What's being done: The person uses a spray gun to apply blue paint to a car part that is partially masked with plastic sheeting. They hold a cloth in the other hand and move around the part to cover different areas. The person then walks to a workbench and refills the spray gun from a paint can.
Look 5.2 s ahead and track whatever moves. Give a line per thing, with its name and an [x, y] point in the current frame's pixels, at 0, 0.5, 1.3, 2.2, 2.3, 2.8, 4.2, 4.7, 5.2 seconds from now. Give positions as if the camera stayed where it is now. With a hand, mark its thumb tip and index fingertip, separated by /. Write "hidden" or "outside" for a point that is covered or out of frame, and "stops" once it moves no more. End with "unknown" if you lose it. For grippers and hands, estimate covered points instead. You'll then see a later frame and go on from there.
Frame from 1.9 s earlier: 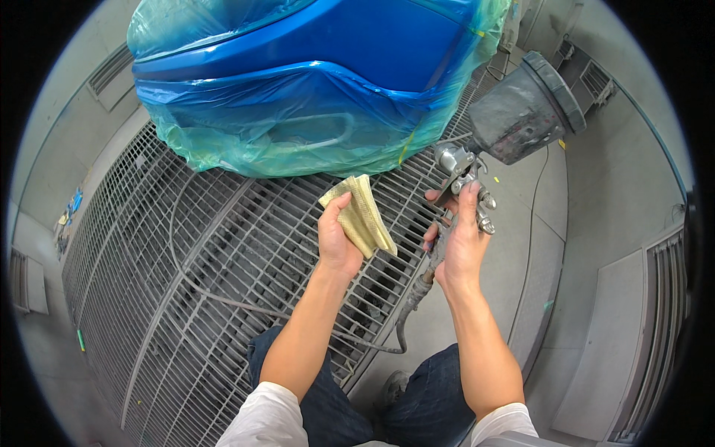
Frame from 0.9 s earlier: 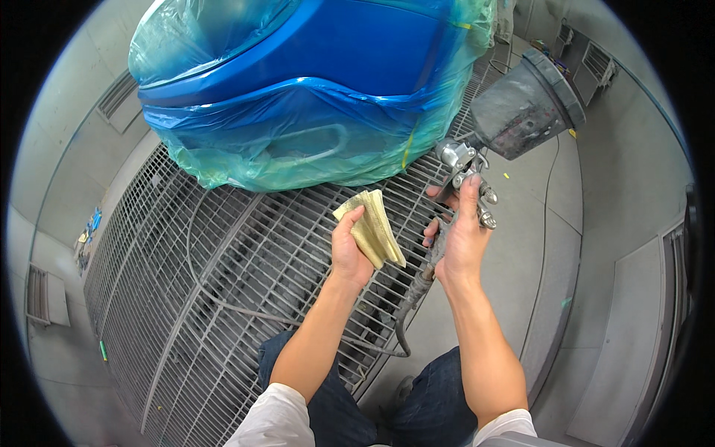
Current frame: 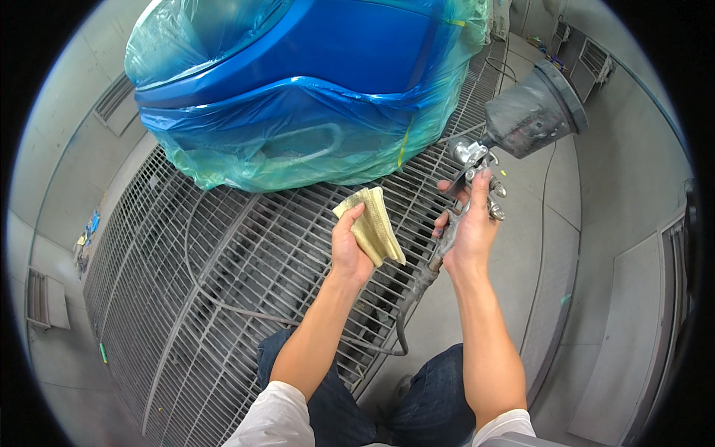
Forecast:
metal spray gun with grey paint cup: [492, 141] [479, 138] [480, 139] [480, 139] [480, 140] [479, 139] [477, 134] [476, 142] [388, 181]
folded yellow cloth: [373, 226] [372, 225] [374, 225] [375, 224] [374, 224] [375, 224] [390, 202] [402, 190] [378, 234]
left hand: [357, 205]/[371, 201] [357, 205]/[370, 200] [360, 204]/[373, 199] [361, 203]/[374, 200] [361, 203]/[375, 200] [361, 203]/[373, 198] [473, 233]/[481, 226] [474, 223]/[478, 219] [443, 227]/[437, 228]
right hand: [487, 171]/[461, 175] [473, 171]/[448, 180] [475, 171]/[450, 182] [474, 172]/[449, 182] [474, 173]/[449, 182] [472, 171]/[448, 180] [444, 189]/[444, 189] [451, 194]/[446, 194] [407, 235]/[411, 234]

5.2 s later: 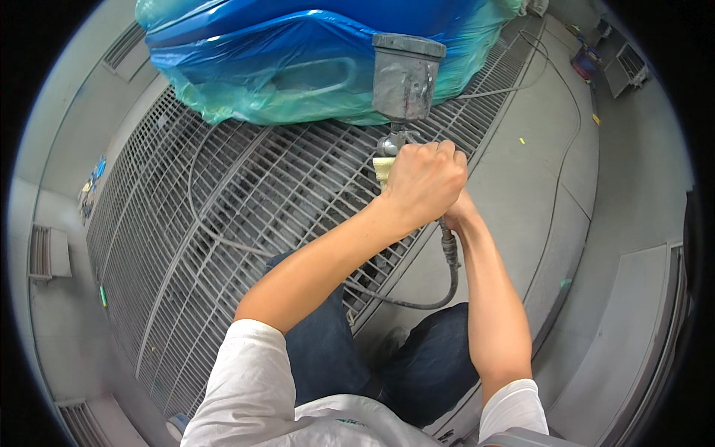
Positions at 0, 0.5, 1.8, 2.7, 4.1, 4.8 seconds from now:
metal spray gun with grey paint cup: [400, 118] [386, 113] [409, 116] [356, 125] [363, 126] [348, 109]
folded yellow cloth: [383, 169] [361, 170] [374, 176] [327, 188] [423, 177] [423, 157]
left hand: [453, 171]/[446, 170] [442, 168]/[431, 168] [458, 173]/[446, 173] [367, 165]/[361, 169] [439, 159]/[434, 155] [434, 147]/[431, 143]
right hand: [415, 176]/[418, 176] [402, 167]/[402, 165] [419, 168]/[420, 173] [381, 176]/[383, 170] [390, 182]/[398, 180] [378, 170]/[377, 166]

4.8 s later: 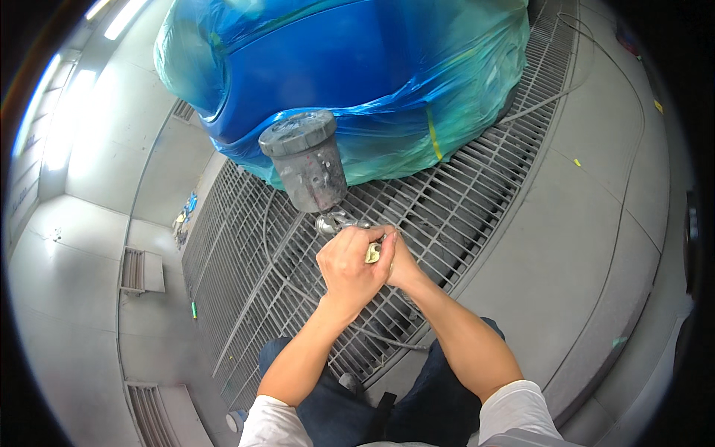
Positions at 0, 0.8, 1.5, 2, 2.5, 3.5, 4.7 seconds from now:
metal spray gun with grey paint cup: [322, 206] [416, 177] [433, 162] [416, 156] [412, 156] [454, 116] [518, 114]
folded yellow cloth: [373, 253] [381, 250] [372, 251] [351, 240] [354, 235] [355, 223] [368, 250]
left hand: [391, 237]/[381, 237] [461, 242]/[454, 238] [451, 249]/[442, 247] [426, 243]/[415, 242] [421, 240]/[408, 245] [345, 203]/[348, 196] [359, 231]/[369, 232]
right hand: [352, 258]/[358, 251] [421, 242]/[430, 237] [430, 235]/[438, 235] [413, 225]/[416, 229] [413, 224]/[420, 230] [441, 146]/[443, 144] [497, 126]/[497, 125]

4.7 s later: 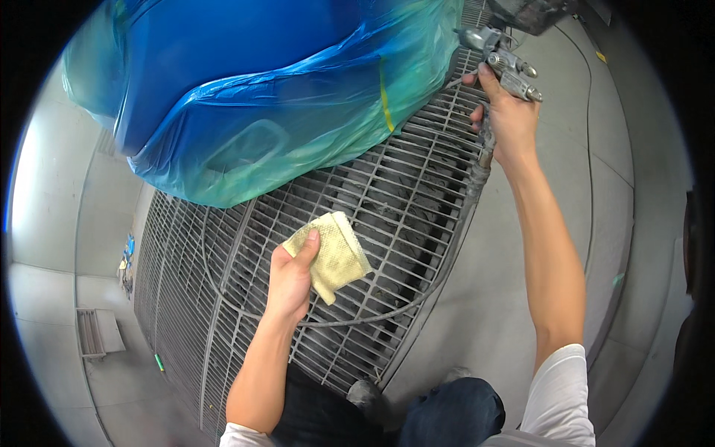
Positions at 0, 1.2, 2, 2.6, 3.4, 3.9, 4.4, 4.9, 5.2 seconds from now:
metal spray gun with grey paint cup: [499, 51] [377, 35] [502, 4] [292, 19] outside outside outside hidden hidden
folded yellow cloth: [333, 255] [346, 239] [324, 219] [344, 219] [364, 232] [373, 235] [378, 228] [375, 229] [372, 233]
left hand: [316, 232]/[328, 230] [331, 217]/[346, 221] [299, 202]/[312, 192] [327, 200]/[341, 192] [358, 224]/[370, 211] [361, 229]/[379, 208] [368, 221]/[383, 203] [366, 221]/[381, 203] [363, 225]/[378, 206]
right hand: [477, 66]/[472, 68] [365, 85]/[376, 85] [486, 41]/[485, 48] [285, 73]/[308, 76] [409, 7]/[422, 22] outside/[490, 5] outside outside outside

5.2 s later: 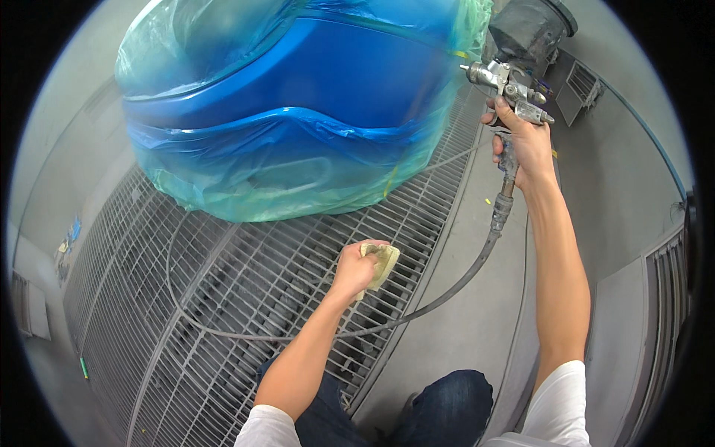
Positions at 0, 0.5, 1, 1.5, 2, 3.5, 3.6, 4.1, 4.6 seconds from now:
metal spray gun with grey paint cup: [508, 80] [530, 90] [471, 21] [528, 60] [522, 99] [424, 116] [403, 97] outside outside
folded yellow cloth: [381, 266] [378, 267] [383, 263] [370, 268] [364, 277] [328, 298] [325, 292] [296, 289] [290, 299]
left hand: [376, 259]/[388, 247] [371, 260]/[385, 247] [376, 258]/[389, 246] [364, 262]/[378, 249] [361, 272]/[373, 260] [326, 287]/[331, 287] [319, 281]/[325, 281] [290, 278]/[298, 276] [286, 285]/[296, 286]
right hand: [495, 97]/[491, 106] [513, 100]/[512, 106] [457, 36]/[454, 50] [516, 68]/[509, 78] [513, 92]/[497, 91] [412, 147]/[405, 146] [393, 131]/[390, 132] outside/[405, 3] [209, 32]/[240, 37]

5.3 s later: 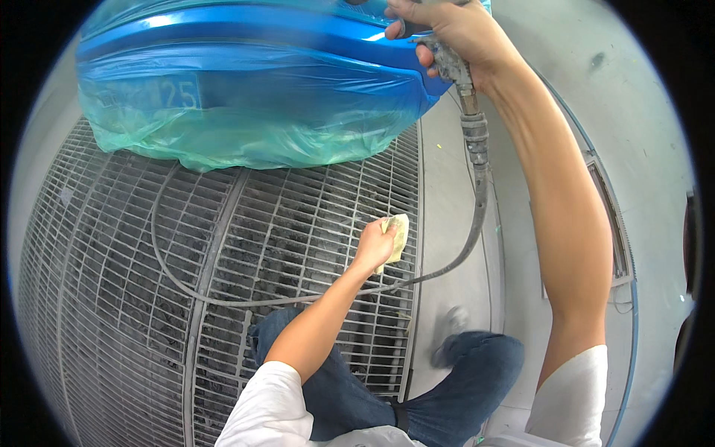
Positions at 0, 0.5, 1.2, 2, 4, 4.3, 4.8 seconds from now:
metal spray gun with grey paint cup: [449, 58] [524, 71] [406, 96] [481, 137] outside outside [117, 6]
folded yellow cloth: [394, 238] [373, 230] [345, 224] [343, 235] [314, 357] [172, 244] [60, 153]
left hand: [391, 225]/[392, 224] [368, 217]/[370, 217] [344, 211]/[345, 212] [342, 224]/[343, 224] [346, 316]/[340, 313] [176, 206]/[187, 207] [64, 133]/[75, 133]
right hand: [394, 4]/[397, 16] [513, 85]/[508, 91] [397, 126]/[390, 127] [468, 140]/[465, 143] outside/[363, 13] outside unknown

